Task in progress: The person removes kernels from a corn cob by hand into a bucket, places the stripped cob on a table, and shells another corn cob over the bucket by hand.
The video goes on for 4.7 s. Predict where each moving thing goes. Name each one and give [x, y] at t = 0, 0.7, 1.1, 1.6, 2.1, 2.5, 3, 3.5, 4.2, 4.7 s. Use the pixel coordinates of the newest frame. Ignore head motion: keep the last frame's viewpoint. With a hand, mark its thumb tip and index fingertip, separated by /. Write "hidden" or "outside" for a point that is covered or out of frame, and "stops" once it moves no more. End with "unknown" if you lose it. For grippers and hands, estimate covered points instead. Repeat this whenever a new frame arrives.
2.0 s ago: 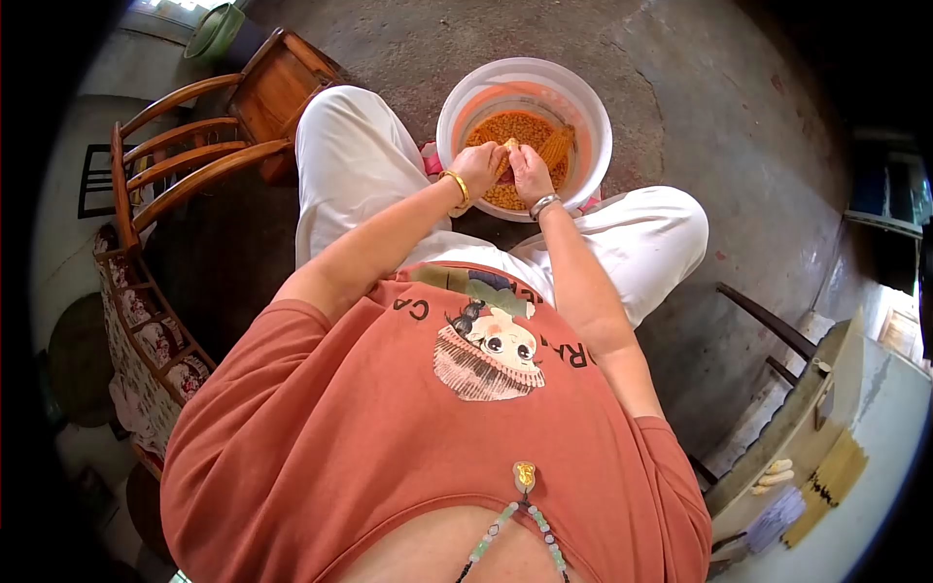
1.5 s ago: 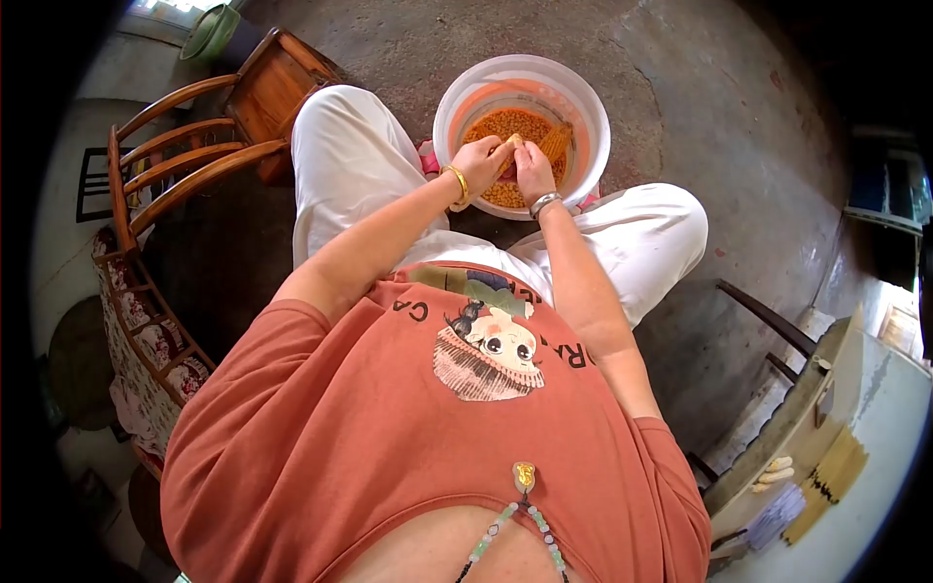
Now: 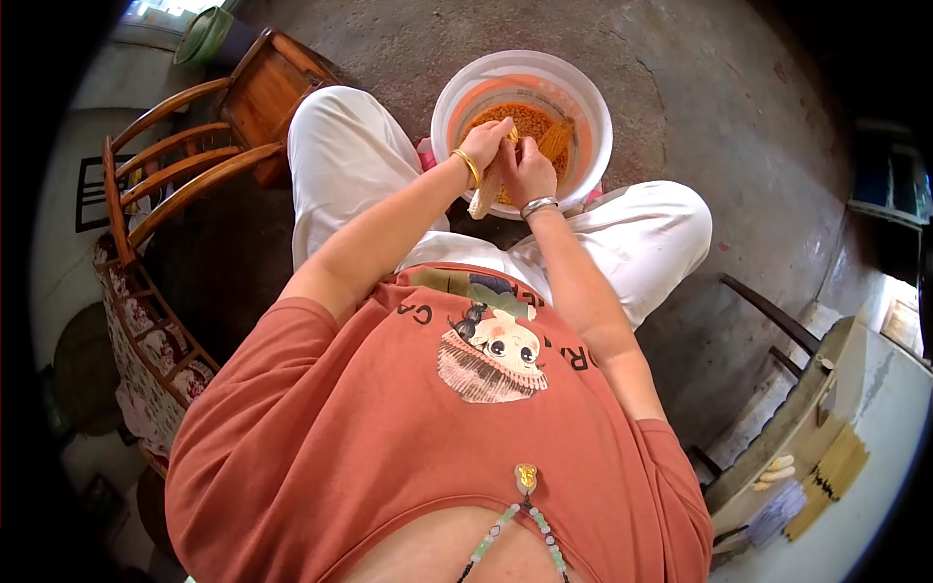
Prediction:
pale, mostly shelled corn cob: [493, 176] [500, 184] [501, 182] [506, 180] [508, 179] [509, 174] [508, 181] [499, 180] [517, 162] [518, 162]
left hand: [510, 117]/[517, 133] [503, 121]/[512, 133] [495, 120]/[507, 129] [505, 122]/[513, 132] [506, 120]/[517, 125] [502, 119]/[514, 128] [509, 121]/[509, 132] [506, 116]/[514, 126] [534, 163]/[531, 174] [531, 178]/[524, 181]
right hand: [505, 142]/[517, 152] [508, 139]/[512, 155] [513, 139]/[511, 150] [512, 134]/[514, 151] [525, 133]/[519, 144] [528, 135]/[526, 144] [509, 131]/[510, 154] [519, 134]/[515, 147] [555, 120]/[529, 131] [538, 122]/[530, 137]

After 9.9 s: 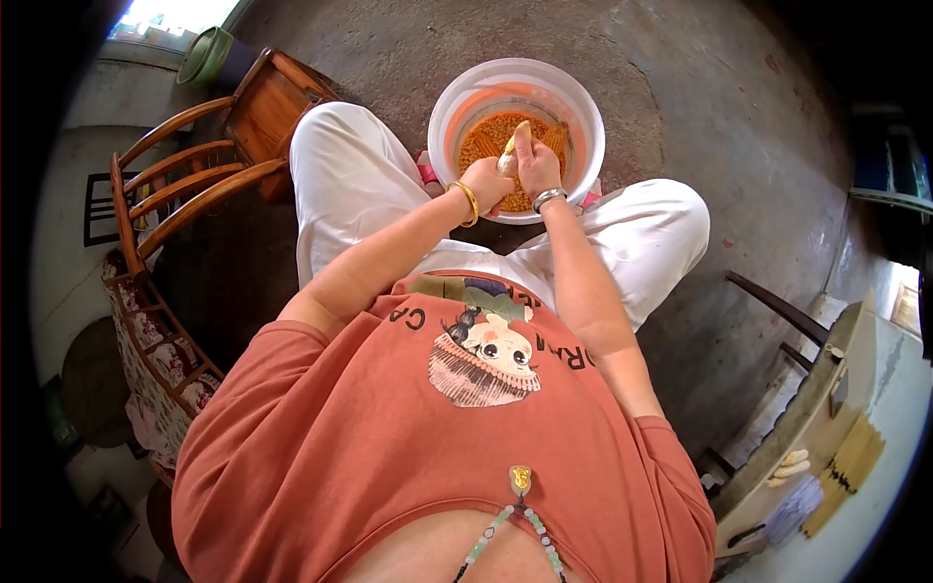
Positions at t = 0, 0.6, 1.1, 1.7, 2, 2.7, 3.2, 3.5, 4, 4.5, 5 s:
left hand: [513, 184]/[506, 183] [511, 188]/[503, 188] [507, 188]/[499, 188] [505, 187]/[496, 187] [506, 187]/[498, 191] [502, 191]/[495, 189] [505, 186]/[499, 183] [501, 192]/[496, 187] [476, 184]/[480, 168] [466, 154]/[467, 151] [474, 175]/[481, 169]
right hand: [517, 130]/[518, 152] [522, 135]/[518, 153] [517, 131]/[520, 153] [514, 136]/[517, 158] [521, 134]/[518, 155] [518, 137]/[519, 156] [530, 132]/[514, 153] [522, 130]/[521, 144] [513, 146]/[514, 168] [513, 150]/[512, 176] [502, 182]/[511, 176]

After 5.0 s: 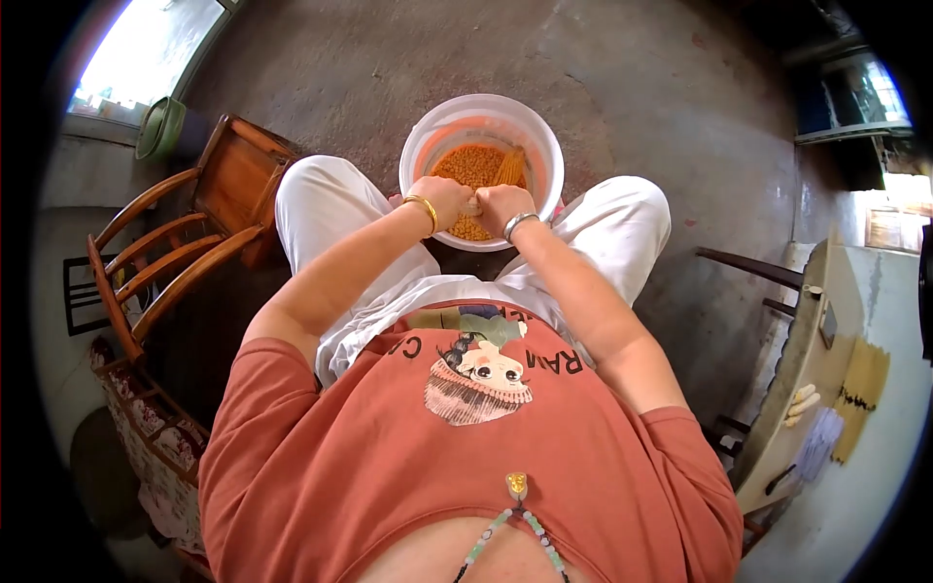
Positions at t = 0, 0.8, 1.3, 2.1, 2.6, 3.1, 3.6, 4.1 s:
pale, mostly shelled corn cob: [469, 206] [453, 209] [459, 210] [462, 183] [536, 159] [828, 375] [794, 425] [793, 423]
left hand: [452, 211]/[457, 205] [437, 202]/[432, 200] [433, 207]/[435, 200] [439, 191]/[441, 185] [444, 187]/[452, 145] [437, 195]/[438, 176] [430, 198]/[436, 184] [432, 200]/[436, 188]
right hand: [478, 213]/[485, 206] [446, 216]/[462, 216] [468, 220]/[476, 210] [489, 199]/[497, 190] [534, 187]/[544, 190] [820, 377]/[811, 385] [794, 432]/[784, 442] [800, 434]/[786, 437]

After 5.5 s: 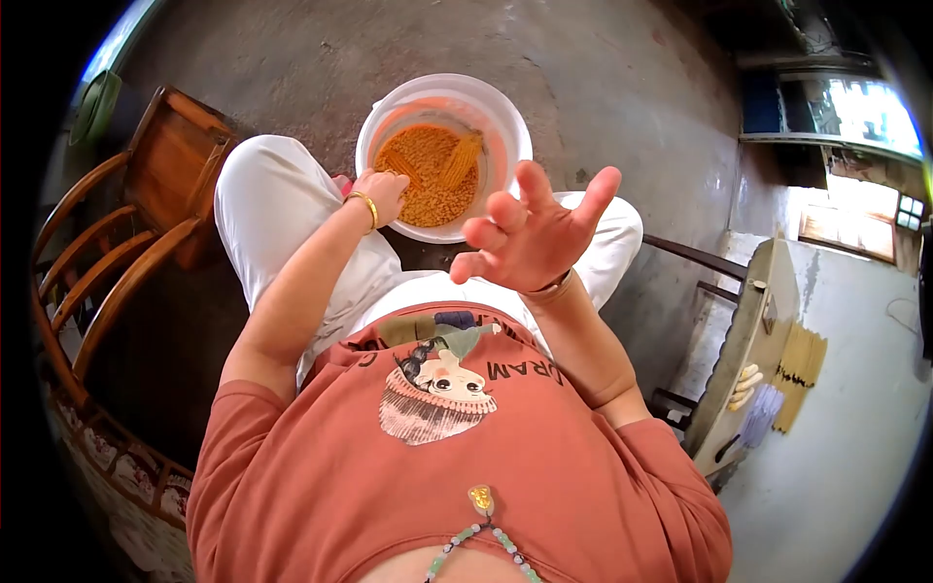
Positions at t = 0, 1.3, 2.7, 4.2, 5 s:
full yellow-orange corn cob: [401, 165] [401, 165] [404, 175] [440, 188] [504, 163]
left hand: [402, 199]/[398, 193] [395, 162]/[403, 143] [406, 192]/[410, 185] [433, 159]/[445, 174] [435, 189]/[431, 168]
right hand: [617, 177]/[524, 159] [510, 162]/[534, 149] [519, 153]/[531, 140] [439, 212]/[443, 159] [531, 149]/[522, 145]

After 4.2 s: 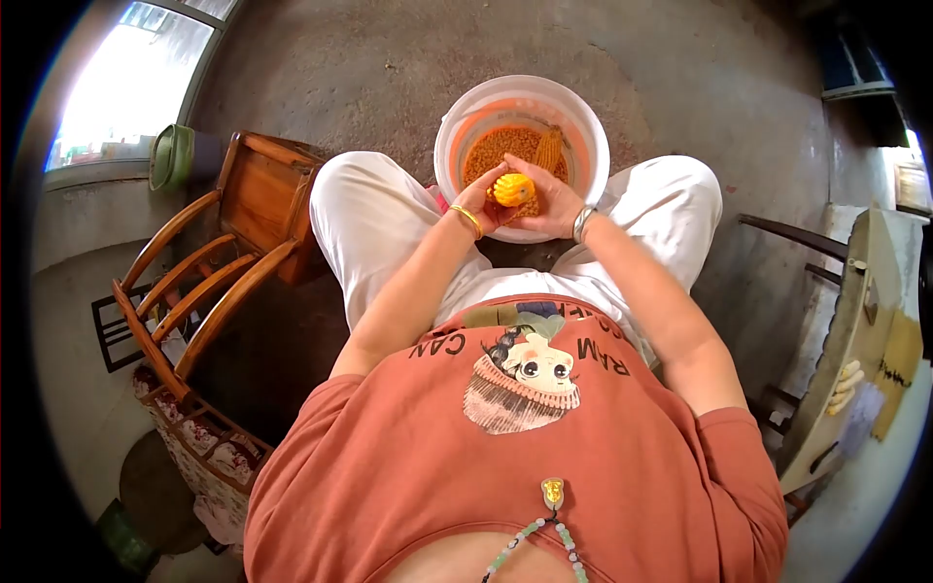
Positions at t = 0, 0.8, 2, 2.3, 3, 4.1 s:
full yellow-orange corn cob: [512, 189] [570, 158] [514, 180] stops
left hand: [502, 162]/[517, 175] [507, 192]/[501, 172] [520, 208]/[501, 188] stops
right hand: [514, 214]/[506, 162] [591, 138]/[586, 136] [536, 156]/[519, 156] [535, 152]/[522, 151] [526, 157]/[517, 155] [531, 158]/[516, 158]

